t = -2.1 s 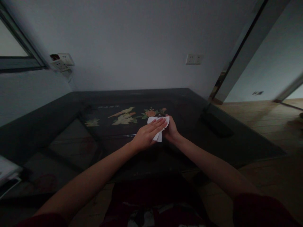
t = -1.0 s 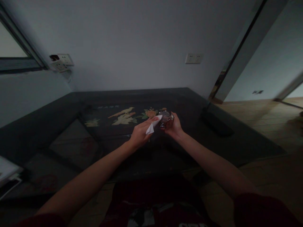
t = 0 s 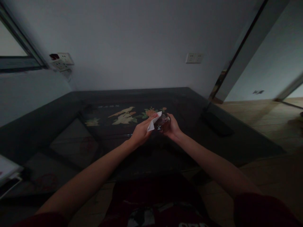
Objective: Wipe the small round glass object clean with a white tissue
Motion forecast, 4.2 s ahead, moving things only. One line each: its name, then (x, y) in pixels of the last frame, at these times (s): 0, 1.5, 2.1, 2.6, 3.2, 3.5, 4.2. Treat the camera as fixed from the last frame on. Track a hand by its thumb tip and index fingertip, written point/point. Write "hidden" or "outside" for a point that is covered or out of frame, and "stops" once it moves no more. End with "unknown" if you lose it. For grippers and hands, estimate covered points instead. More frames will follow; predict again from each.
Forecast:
small round glass dish: (163, 122) (164, 120) (163, 122) (164, 120) (165, 119) (166, 115) (172, 106)
white tissue: (154, 122) (158, 128) (155, 122) (157, 127) (156, 125) (154, 122) (153, 130)
left hand: (154, 127)/(160, 117) (159, 139)/(166, 125) (155, 128)/(159, 117) (157, 135)/(165, 123) (157, 132)/(164, 122) (153, 123)/(158, 121) (149, 126)/(148, 115)
right hand: (166, 114)/(159, 117) (167, 115)/(163, 118) (166, 114)/(161, 118) (169, 114)/(162, 116) (169, 112)/(161, 116) (173, 107)/(165, 110) (168, 106)/(174, 101)

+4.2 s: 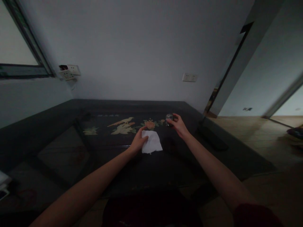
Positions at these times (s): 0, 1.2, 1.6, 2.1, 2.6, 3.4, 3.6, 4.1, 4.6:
small round glass dish: (170, 120) (168, 128) stops
white tissue: (151, 142) (151, 143) (155, 146) (171, 144) (176, 143) stops
left hand: (148, 138)/(147, 127) (157, 151)/(160, 142) (161, 153)/(164, 144) (176, 150)/(179, 143) (184, 150)/(186, 142) (180, 153)/(185, 146) (180, 151)/(184, 142) (147, 147)/(146, 150) (144, 154)/(146, 156)
right hand: (167, 120)/(172, 115) (164, 130)/(166, 122) (164, 130)/(167, 122) (170, 122)/(169, 120) (175, 117)/(172, 121) (172, 115)/(167, 119) (171, 116)/(165, 118) (147, 144)/(151, 151) (145, 154)/(147, 157)

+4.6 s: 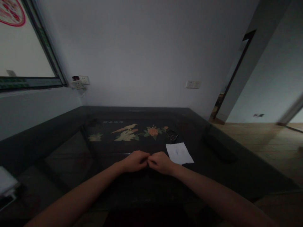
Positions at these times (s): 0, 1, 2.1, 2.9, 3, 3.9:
left hand: (146, 163)/(148, 165) (145, 163)/(145, 165) (149, 156)/(147, 162) (153, 148)/(150, 154) (153, 149)/(150, 155) (154, 151)/(149, 156)
right hand: (147, 163)/(150, 166) (148, 171)/(151, 173) (147, 168)/(151, 171) (148, 156)/(150, 167) (148, 157)/(150, 168) (149, 161)/(150, 170)

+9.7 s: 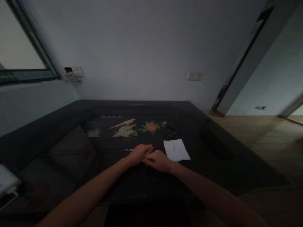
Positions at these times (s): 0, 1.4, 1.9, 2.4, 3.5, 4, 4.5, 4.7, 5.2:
small round glass dish: (170, 132) hidden (169, 131) (129, 131) (124, 131) stops
white tissue: (177, 150) (177, 150) (177, 150) (177, 150) (176, 150) (173, 147) (130, 150) (121, 151) (119, 151)
right hand: (143, 162)/(147, 166) (144, 161)/(145, 165) (145, 162)/(147, 165) (144, 161)/(147, 166) (177, 139)/(180, 138) (172, 140)/(173, 140) (137, 146)/(132, 138) (128, 146)/(122, 142) (123, 160)/(122, 150)

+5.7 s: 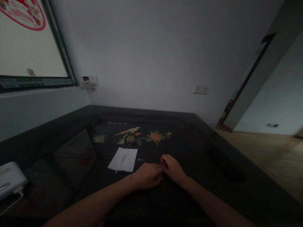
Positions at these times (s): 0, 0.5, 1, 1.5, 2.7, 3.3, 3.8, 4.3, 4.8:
right hand: (162, 163)/(161, 163) (161, 168)/(161, 169) (162, 169)/(160, 169) (160, 169)/(156, 168) stops

